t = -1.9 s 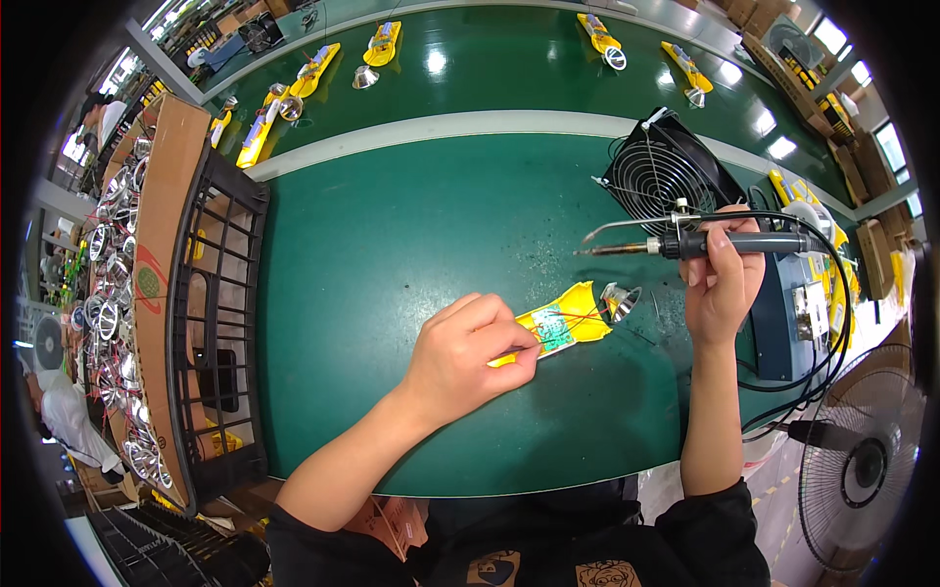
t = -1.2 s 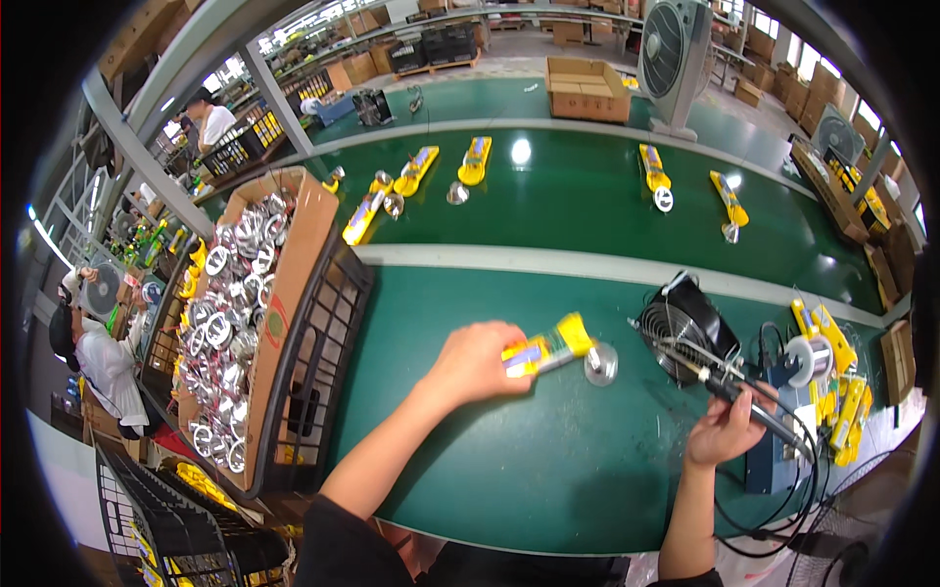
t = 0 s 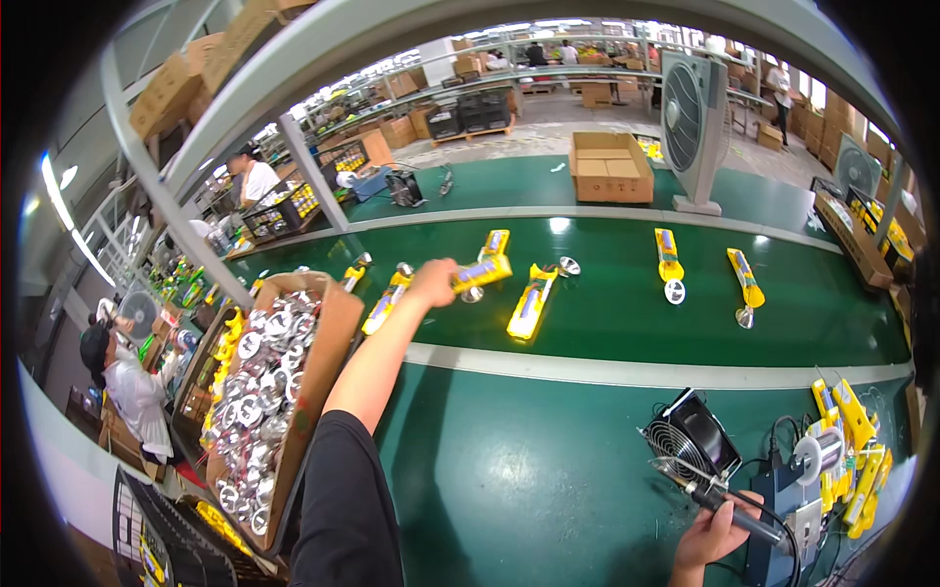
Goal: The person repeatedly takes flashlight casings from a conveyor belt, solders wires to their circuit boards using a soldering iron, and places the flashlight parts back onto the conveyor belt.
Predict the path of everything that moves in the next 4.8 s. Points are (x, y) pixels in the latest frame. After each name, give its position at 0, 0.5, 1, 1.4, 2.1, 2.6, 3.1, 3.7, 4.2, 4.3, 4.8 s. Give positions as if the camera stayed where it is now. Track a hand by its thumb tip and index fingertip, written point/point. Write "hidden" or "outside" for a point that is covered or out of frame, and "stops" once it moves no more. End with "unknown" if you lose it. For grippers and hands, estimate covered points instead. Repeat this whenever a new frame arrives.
soldering iron: (720, 502) (743, 496) (717, 522) (715, 525) (709, 485) (705, 484) (714, 491) (723, 497) (727, 507) (726, 511) (723, 513)
yellow flashlight casing: (476, 273) (557, 543) (561, 545) (561, 545) (561, 545) (561, 545) (551, 529) (549, 534) (567, 541) stops
yellow flashlight casing: (495, 245) (495, 245) (498, 244) (500, 248) (454, 461) (440, 468) stops
left hand: (454, 293)/(460, 277) (569, 516)/(575, 515) (518, 269)/(490, 250) (495, 266)/(486, 256) (449, 432)/(468, 437) (464, 536)/(479, 501) (518, 565)/(543, 523) (547, 514)/(560, 507) (557, 547)/(565, 544) stops
right hand: (731, 506)/(730, 499) (737, 481)/(737, 476) (717, 520)/(726, 512) (721, 537)/(728, 523) (699, 476)/(702, 471) (697, 476)/(700, 473) (715, 483)/(717, 481) (725, 495)/(735, 487) (742, 506)/(741, 493) (745, 509)/(741, 497) (743, 515)/(738, 501)

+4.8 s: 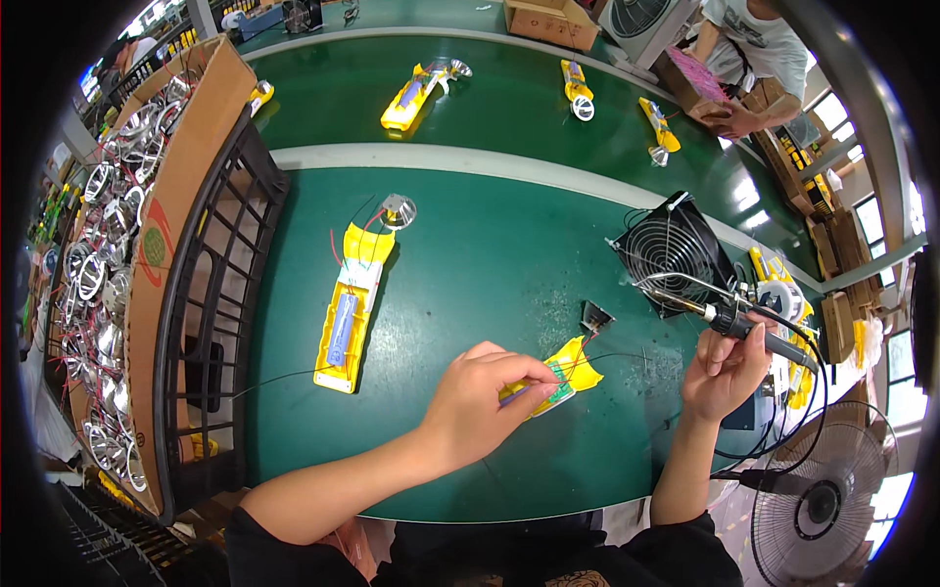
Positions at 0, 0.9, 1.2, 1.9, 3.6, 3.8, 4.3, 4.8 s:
soldering iron: (739, 326) (682, 372) (666, 372) (672, 364) (659, 368) (680, 365) (692, 353) (704, 347)
left hand: (547, 391)/(548, 382) (533, 406)/(531, 400) stops
right hand: (764, 327)/(754, 313) (693, 370)/(700, 353) (674, 372)/(680, 353) (688, 363)/(692, 344) (671, 370)/(678, 347) (699, 360)/(701, 338) (712, 353)/(708, 329) (730, 343)/(722, 327)

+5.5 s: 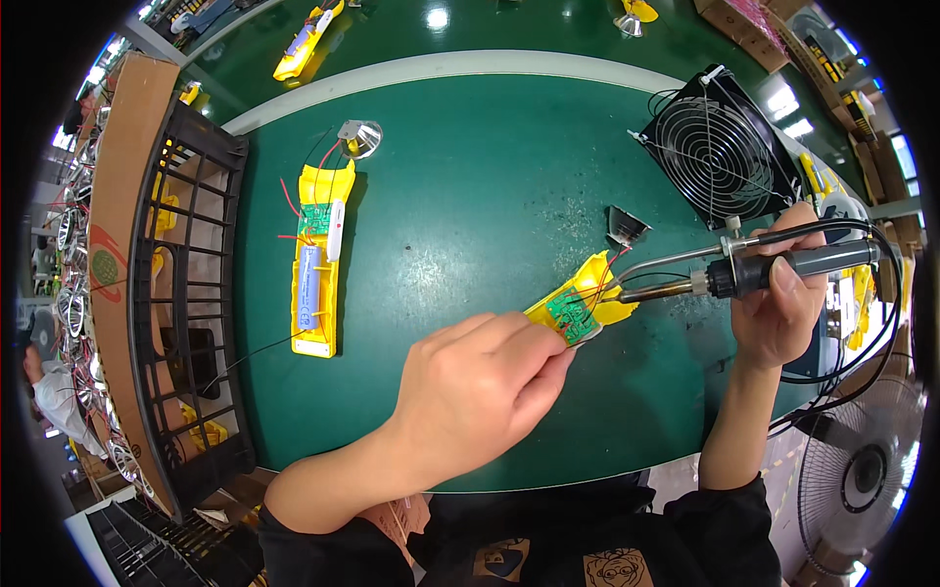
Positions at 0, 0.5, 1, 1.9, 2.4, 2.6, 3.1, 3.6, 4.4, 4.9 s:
soldering iron: (752, 273) (722, 293) (713, 295) (709, 294) (722, 290) (727, 288) (758, 257) (807, 250) (708, 259) (718, 244)
yellow flashlight casing: (562, 314) (563, 314) (565, 314) (566, 313) (563, 313) (565, 316) (564, 315) (513, 200) (352, 38) (352, 38)
left hand: (553, 360)/(555, 356) (546, 353)/(545, 352) (551, 352)/(548, 351) (549, 355)/(550, 351) (548, 353)/(548, 349) (548, 355)/(548, 347) (547, 350)/(544, 345) (507, 248)/(480, 205) outside outside
right hand: (782, 265)/(769, 241) (745, 289)/(742, 261) (732, 296)/(738, 262) (729, 298)/(733, 266) (752, 287)/(744, 257) (757, 285)/(748, 256) (782, 253)/(779, 232) (825, 246)/(816, 232) (701, 266)/(708, 255) (711, 246)/(714, 239)

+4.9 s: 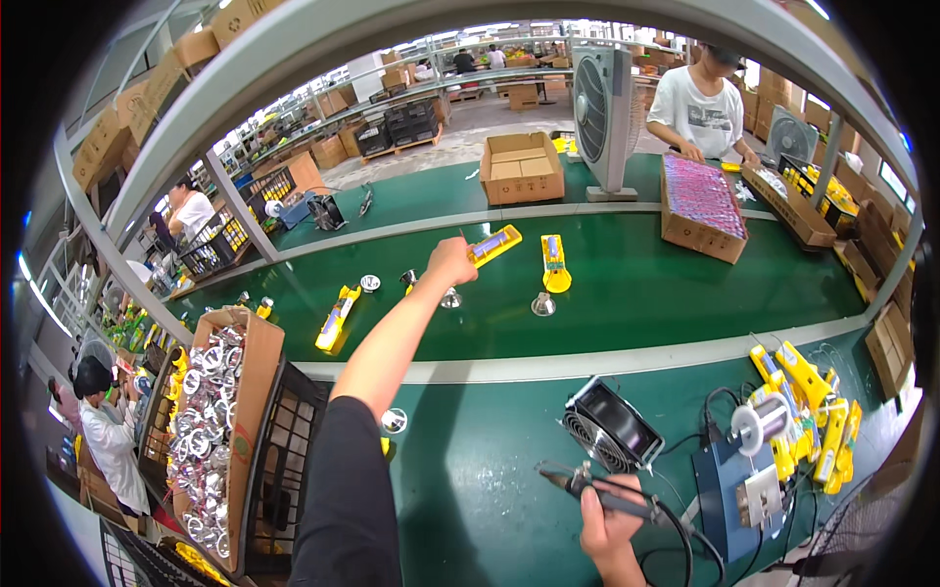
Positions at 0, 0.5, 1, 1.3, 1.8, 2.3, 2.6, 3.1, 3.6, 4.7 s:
soldering iron: (595, 492) (601, 471) (610, 480) (599, 470) (616, 485) (629, 499) (628, 502) (586, 533) (567, 534) (555, 536)
yellow flashlight casing: (489, 248) (475, 516) (484, 518) (484, 524) (482, 533) (479, 536) (478, 536) (476, 535) (477, 537) hidden
left hand: (469, 274)/(464, 255) (462, 482)/(486, 485) (493, 533)/(473, 479) (457, 533)/(492, 502) (492, 554)/(503, 547) (491, 551)/(490, 547) (489, 547)/(488, 544) (479, 548)/(471, 545) (481, 551)/(478, 547) unknown
right hand: (585, 495)/(594, 488) (597, 466)/(600, 465) (616, 474)/(624, 469) (612, 459)/(613, 462) (629, 476)/(627, 478) (640, 491)/(642, 488) (642, 499)/(640, 491) (597, 531)/(612, 518) (569, 535)/(587, 521) (560, 534)/(574, 522)

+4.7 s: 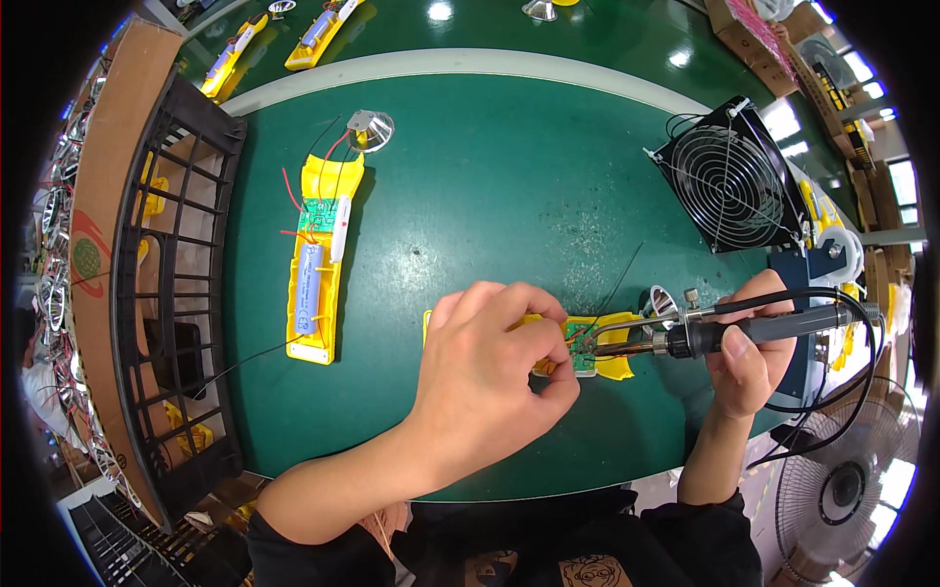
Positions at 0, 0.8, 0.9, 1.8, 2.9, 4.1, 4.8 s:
soldering iron: (708, 338) (754, 314) (754, 311) (769, 310) (776, 311) (761, 321) (717, 333)
right hand: (732, 334)/(732, 315) (782, 315)/(776, 293) (782, 310)/(776, 289) (799, 305)/(791, 287) (807, 302)/(799, 287) (789, 316)/(787, 293) (732, 332)/(741, 310)

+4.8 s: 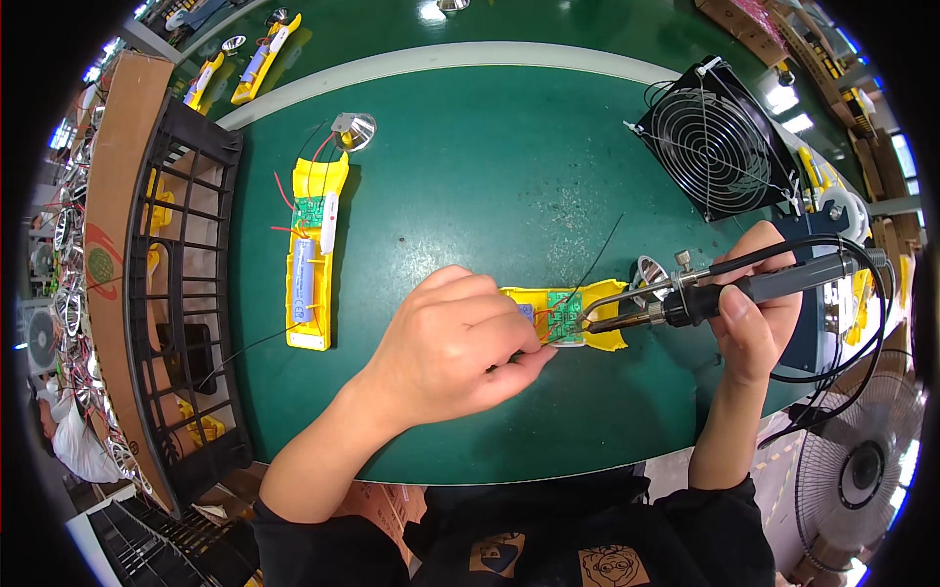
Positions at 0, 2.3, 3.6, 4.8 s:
soldering iron: (708, 299) (697, 301) (715, 271) (765, 268)
yellow flashlight casing: (538, 314) (538, 315) (536, 313) (446, 8)
left hand: (530, 348)/(522, 350) (534, 346)/(522, 347) (521, 347)/(522, 339) (484, 10)/(440, 7)
right hand: (723, 297)/(732, 274) (709, 303)/(728, 264) (747, 265)/(743, 246) (769, 273)/(771, 260)

